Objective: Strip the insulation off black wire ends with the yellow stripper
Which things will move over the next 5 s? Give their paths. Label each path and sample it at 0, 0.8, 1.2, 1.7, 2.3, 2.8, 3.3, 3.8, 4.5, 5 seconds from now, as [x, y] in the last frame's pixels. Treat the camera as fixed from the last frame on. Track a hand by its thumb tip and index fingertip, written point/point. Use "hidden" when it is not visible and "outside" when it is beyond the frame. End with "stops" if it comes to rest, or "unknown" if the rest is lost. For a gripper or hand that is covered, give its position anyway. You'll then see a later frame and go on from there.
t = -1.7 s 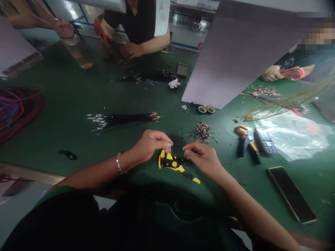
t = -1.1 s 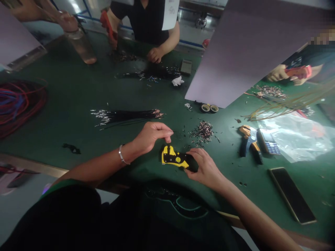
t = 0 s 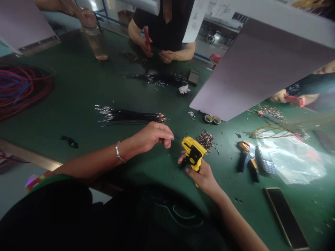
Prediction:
yellow and black wire stripper: [193, 159] [192, 162] [191, 163] [191, 164] [189, 165] [188, 166] [189, 163] [203, 154] [205, 150] [204, 148]
thin black wire: [175, 138] [178, 144] [177, 145] [176, 146] [175, 146] [176, 145] [173, 144] [177, 146] [182, 154] [181, 156]
left hand: [174, 137]/[172, 139] [178, 144]/[176, 146] [178, 145]/[175, 147] [177, 146]/[175, 148] [175, 147]/[175, 148] [175, 147]/[176, 148] [175, 145]/[175, 146] [177, 146]/[177, 147] [180, 154]/[182, 158] [180, 157]/[181, 159]
right hand: [185, 169]/[182, 159] [183, 179]/[177, 161] [181, 178]/[176, 164] [179, 176]/[176, 169] [177, 173]/[179, 175] [177, 173]/[179, 175] [179, 171]/[183, 176] [187, 165]/[189, 159] [185, 156]/[186, 152] [186, 156]/[188, 152]

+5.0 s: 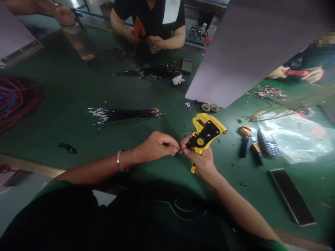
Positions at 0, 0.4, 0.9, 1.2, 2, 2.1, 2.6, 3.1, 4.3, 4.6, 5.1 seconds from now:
yellow and black wire stripper: [202, 139] [206, 143] [207, 141] [208, 138] [191, 141] [190, 142] [187, 141] [180, 144] [179, 142] [202, 134] [196, 146]
thin black wire: [180, 149] [182, 150] [180, 148] [178, 142] [177, 139] [178, 140] [180, 144] [173, 144] [170, 143] [179, 139] [177, 140]
left hand: [179, 150]/[180, 153] [180, 149]/[181, 153] [178, 149]/[179, 149] [178, 143]/[177, 144] [175, 139]/[178, 141] [176, 140]/[179, 143] [178, 144]/[181, 148] [184, 149]/[183, 149] [180, 147]/[179, 149] [178, 140]/[179, 142] [175, 140]/[177, 138]
right hand: [185, 149]/[187, 145] [185, 150]/[187, 146] [187, 149]/[190, 146] [188, 148]/[191, 144] [178, 155]/[178, 148] [178, 155]/[178, 148] [182, 153]/[181, 147] [184, 153]/[183, 147] [183, 151]/[185, 152] [188, 140]/[191, 140] [182, 160]/[183, 154]

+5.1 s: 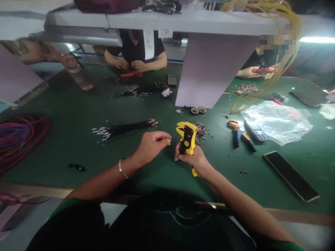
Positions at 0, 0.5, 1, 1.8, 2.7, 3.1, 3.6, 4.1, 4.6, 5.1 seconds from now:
yellow and black wire stripper: [187, 142] [191, 159] [191, 155] [192, 151] [191, 153] [191, 154] [192, 155] [192, 155] [191, 157] [189, 159]
left hand: [169, 140]/[171, 139] [170, 144]/[171, 144] [173, 142]/[174, 144] [172, 140]/[176, 141] [172, 141]/[176, 144] [172, 142]/[176, 144] [173, 143]/[175, 145] stops
right hand: [178, 157]/[178, 152] [184, 181]/[180, 169] [188, 174]/[181, 167] [189, 169]/[182, 164] [188, 171]/[181, 166] [186, 169]/[182, 165] [185, 169]/[183, 166] [185, 168]/[186, 168] [182, 168]/[186, 170] [180, 168]/[184, 169]

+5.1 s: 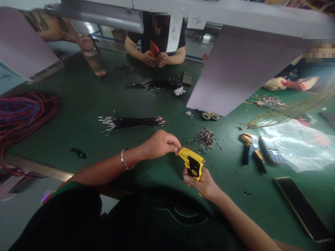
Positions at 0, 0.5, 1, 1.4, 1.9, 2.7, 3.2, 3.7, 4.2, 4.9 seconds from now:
yellow and black wire stripper: [194, 167] [191, 167] [193, 167] [197, 166] [208, 145] [206, 146] [208, 148] [207, 149] [206, 149] [205, 140]
thin black wire: [180, 149] [178, 150] [179, 150] [179, 147] [181, 148] [184, 151] [185, 153] [184, 153] [184, 154] [182, 147]
left hand: [178, 149]/[181, 152] [175, 149]/[179, 153] [175, 150]/[179, 154] [174, 146]/[179, 149] [178, 147]/[182, 151] [183, 152]/[185, 154] [184, 155]/[184, 160] [185, 155]/[184, 158] [183, 155]/[183, 159] [183, 148]/[183, 150]
right hand: [183, 175]/[186, 177] [180, 177]/[186, 177] [181, 176]/[185, 177] [186, 173]/[185, 171] [189, 156]/[191, 148] [186, 151]/[188, 149] [188, 152]/[190, 150] [187, 152]/[189, 150] [187, 153]/[188, 150] [191, 150]/[193, 145]

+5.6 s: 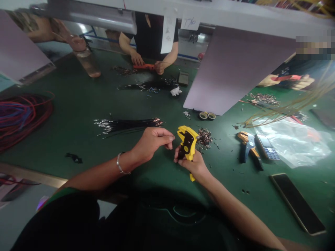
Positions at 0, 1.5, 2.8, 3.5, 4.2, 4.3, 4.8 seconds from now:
yellow and black wire stripper: [187, 146] [191, 157] [192, 160] [189, 167] [184, 170] [184, 170] [185, 167]
thin black wire: [174, 138] [174, 142] [173, 144] [173, 148] [172, 152] stops
left hand: [175, 138]/[175, 140] [175, 143]/[173, 146] [172, 146]/[173, 147] [170, 149]/[172, 153] [169, 152]/[171, 158] stops
right hand: [178, 162]/[178, 153] [186, 178]/[180, 168] [182, 175]/[183, 175] [176, 176]/[181, 179] stops

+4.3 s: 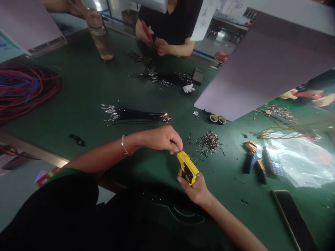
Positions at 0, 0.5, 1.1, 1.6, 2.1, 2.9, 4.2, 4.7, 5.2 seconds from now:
yellow and black wire stripper: [188, 170] [189, 168] [212, 157] [214, 149] [216, 152] [218, 154] [217, 155] [214, 155] [211, 155]
thin black wire: [181, 151] [178, 149] [185, 145] [190, 153] [191, 155] [196, 164] [211, 152] [209, 153] [208, 155]
left hand: [177, 150]/[179, 157] [177, 148]/[178, 155] [183, 146]/[184, 149] [187, 154]/[189, 158] [189, 156]/[192, 158] [192, 165]/[194, 164] [214, 155]/[212, 153] [211, 156]/[211, 155] [209, 157]/[210, 157]
right hand: [177, 178]/[180, 178] [178, 176]/[182, 178] [193, 165]/[195, 161] [193, 155]/[195, 152] [195, 155]/[197, 152] [199, 164]/[202, 162] [201, 165]/[201, 157] [199, 164]/[201, 159] [199, 162]/[200, 159]

